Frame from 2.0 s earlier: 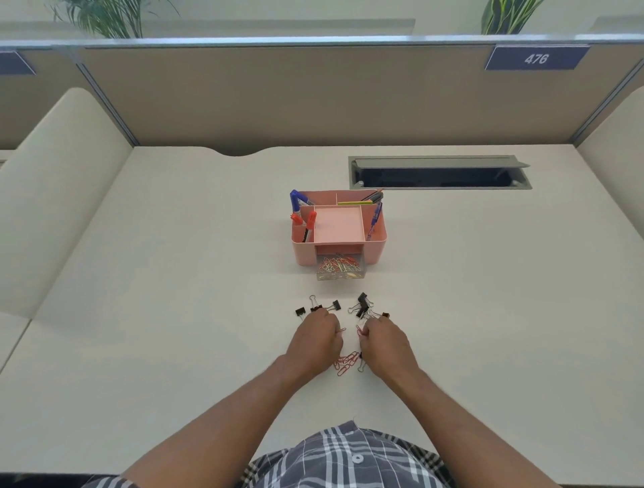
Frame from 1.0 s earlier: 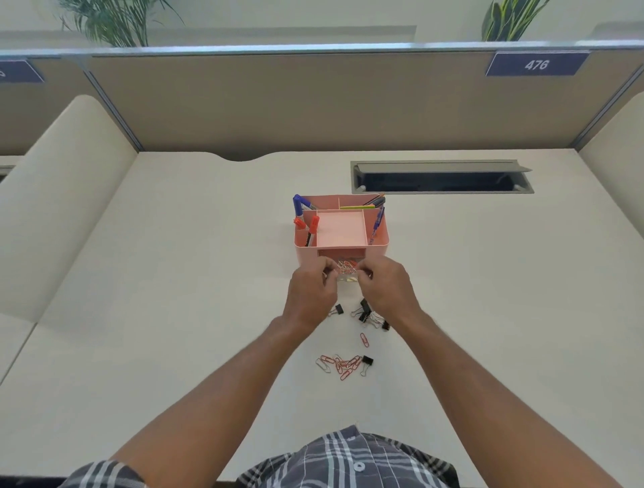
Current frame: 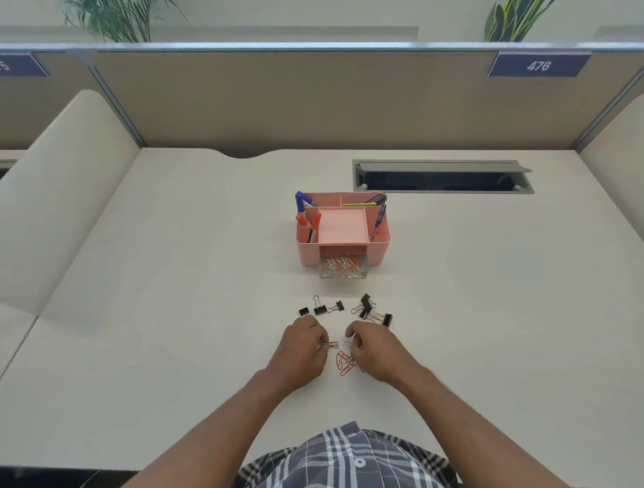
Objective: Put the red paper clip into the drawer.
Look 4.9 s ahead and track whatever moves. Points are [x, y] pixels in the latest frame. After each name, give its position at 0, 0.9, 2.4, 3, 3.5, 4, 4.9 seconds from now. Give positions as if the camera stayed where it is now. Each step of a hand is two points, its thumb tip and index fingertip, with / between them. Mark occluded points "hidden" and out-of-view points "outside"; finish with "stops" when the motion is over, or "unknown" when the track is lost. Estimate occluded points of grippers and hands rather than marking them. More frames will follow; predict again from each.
red paper clip: [332, 344] [328, 332] hidden hidden hidden hidden hidden
red paper clip: [351, 358] [343, 338] hidden hidden hidden hidden hidden
red paper clip: hidden [336, 364] [336, 364] [337, 333] [335, 331] hidden hidden
left hand: [326, 342]/[325, 340] [317, 336]/[320, 337] [334, 358]/[344, 335] [327, 334]/[333, 332] [318, 337]/[328, 336] [330, 301]/[330, 307] [346, 343]/[346, 333]
right hand: [358, 340]/[348, 337] [345, 335]/[349, 340] [356, 348]/[351, 325] [355, 335]/[354, 337] [361, 335]/[355, 333] [353, 315]/[351, 321] [367, 345]/[368, 336]

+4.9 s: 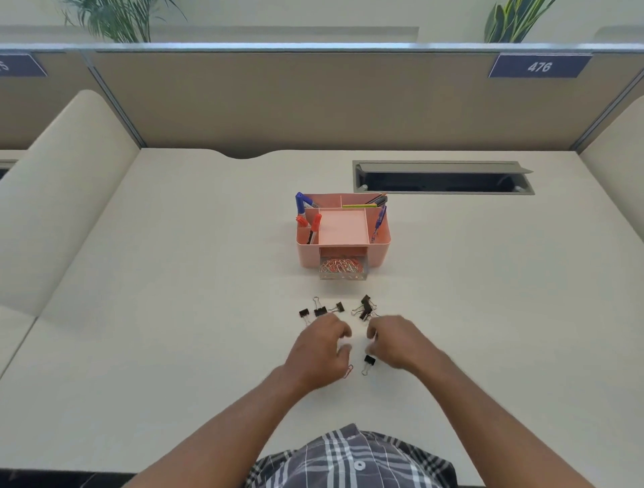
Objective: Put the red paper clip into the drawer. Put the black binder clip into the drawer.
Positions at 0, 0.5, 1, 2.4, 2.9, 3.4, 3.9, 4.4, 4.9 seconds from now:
black binder clip: [364, 315] [364, 315] [364, 315] [364, 315] [364, 315] [364, 315] [353, 327] [364, 322] [362, 324]
black binder clip: [388, 321] [388, 321] [388, 321] hidden [384, 325] [393, 337] hidden hidden hidden
black binder clip: [369, 360] [365, 347] [366, 347] [350, 348] stops
red paper clip: [348, 371] [343, 351] [341, 348] hidden hidden hidden hidden hidden hidden
silver paper clip: hidden hidden hidden hidden hidden hidden hidden [346, 333] [350, 298]
left hand: [347, 344]/[347, 335] [342, 347]/[337, 351] [338, 342]/[334, 347] [319, 330]/[322, 316] [319, 337]/[323, 320] [329, 350]/[349, 337] [327, 352]/[345, 344] [322, 354]/[337, 342] [313, 352]/[319, 325]
right hand: [368, 347]/[369, 338] [368, 346]/[369, 346] [368, 345]/[369, 344] [373, 326]/[369, 330] [388, 335]/[383, 321] [398, 341]/[393, 337] [361, 333]/[364, 334] [369, 326]/[368, 328] [349, 325]/[346, 328]

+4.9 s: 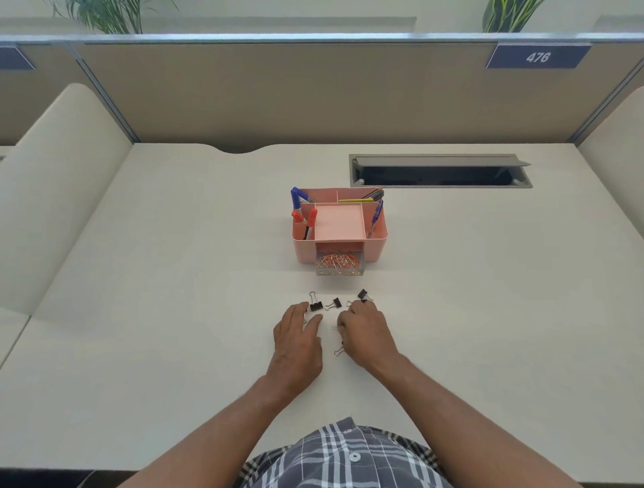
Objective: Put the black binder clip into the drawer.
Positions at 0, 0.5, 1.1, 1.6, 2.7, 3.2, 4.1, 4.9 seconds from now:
clear upper drawer: [340, 263] [340, 263] [340, 263] [340, 263] [341, 262] [340, 250] stops
clear lower drawer: hidden hidden hidden hidden hidden [339, 257] [337, 257] [339, 271]
black binder clip: hidden [379, 331] [377, 333] [376, 335] [367, 341] stops
silver paper clip: [346, 294] [350, 256] hidden hidden hidden hidden hidden hidden
left hand: [310, 348]/[316, 321] [312, 338]/[315, 314] [319, 335]/[319, 314] [307, 347]/[307, 325] [325, 276]/[297, 234] [320, 246]/[304, 229] [305, 279]/[295, 265] [319, 309]/[324, 302]
right hand: [346, 321]/[343, 324] [359, 250]/[349, 248] [384, 319]/[369, 304] [390, 337]/[379, 324] [358, 273]/[373, 243] [359, 247]/[382, 240] [351, 279]/[342, 254] [360, 299]/[363, 284]

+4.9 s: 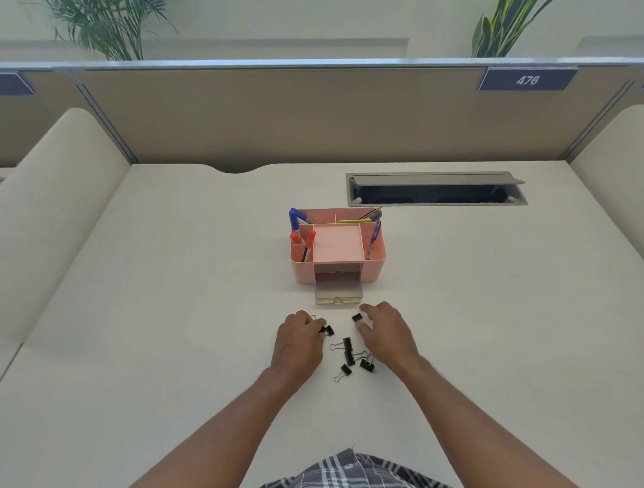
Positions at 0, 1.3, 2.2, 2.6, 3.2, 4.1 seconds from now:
black binder clip: [316, 349] [316, 349] [316, 349] [316, 349] [316, 349] [330, 299]
black binder clip: [329, 331] [329, 331] [331, 330] [329, 296] [335, 295] hidden
black binder clip: [357, 317] [346, 280] [346, 294] [346, 294] [346, 294] hidden
black binder clip: [347, 344] [347, 344] [348, 342] [359, 294] [349, 293] hidden
black binder clip: [349, 358] [349, 358] [349, 358] [349, 358] [349, 358] [354, 298]
left hand: [319, 332]/[323, 325] [325, 287]/[332, 280] [330, 331]/[326, 325] [328, 300]/[325, 295] [313, 323]/[316, 313] [324, 306]/[332, 292]
right hand: [360, 321]/[362, 305] [348, 282]/[341, 279] [353, 341]/[350, 341] [361, 297]/[356, 299] [379, 310]/[368, 306] [369, 305]/[359, 305]

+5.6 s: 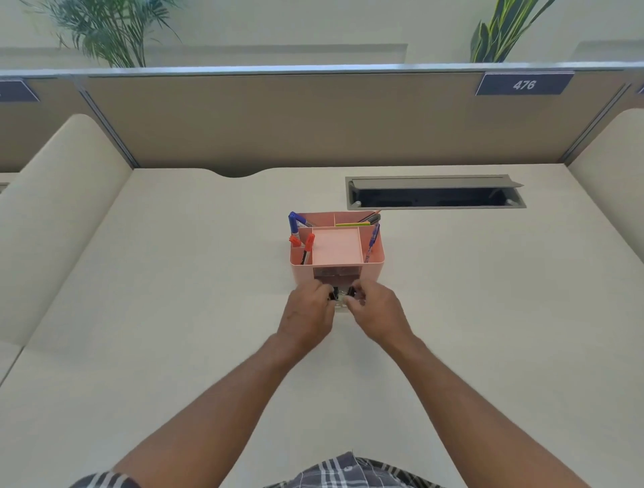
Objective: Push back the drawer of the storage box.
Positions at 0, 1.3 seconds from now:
clear lower drawer: [341, 299] [337, 278]
left hand: [331, 299]/[331, 298] [317, 276]/[304, 257]
right hand: [345, 297]/[350, 295] [354, 277]/[371, 265]

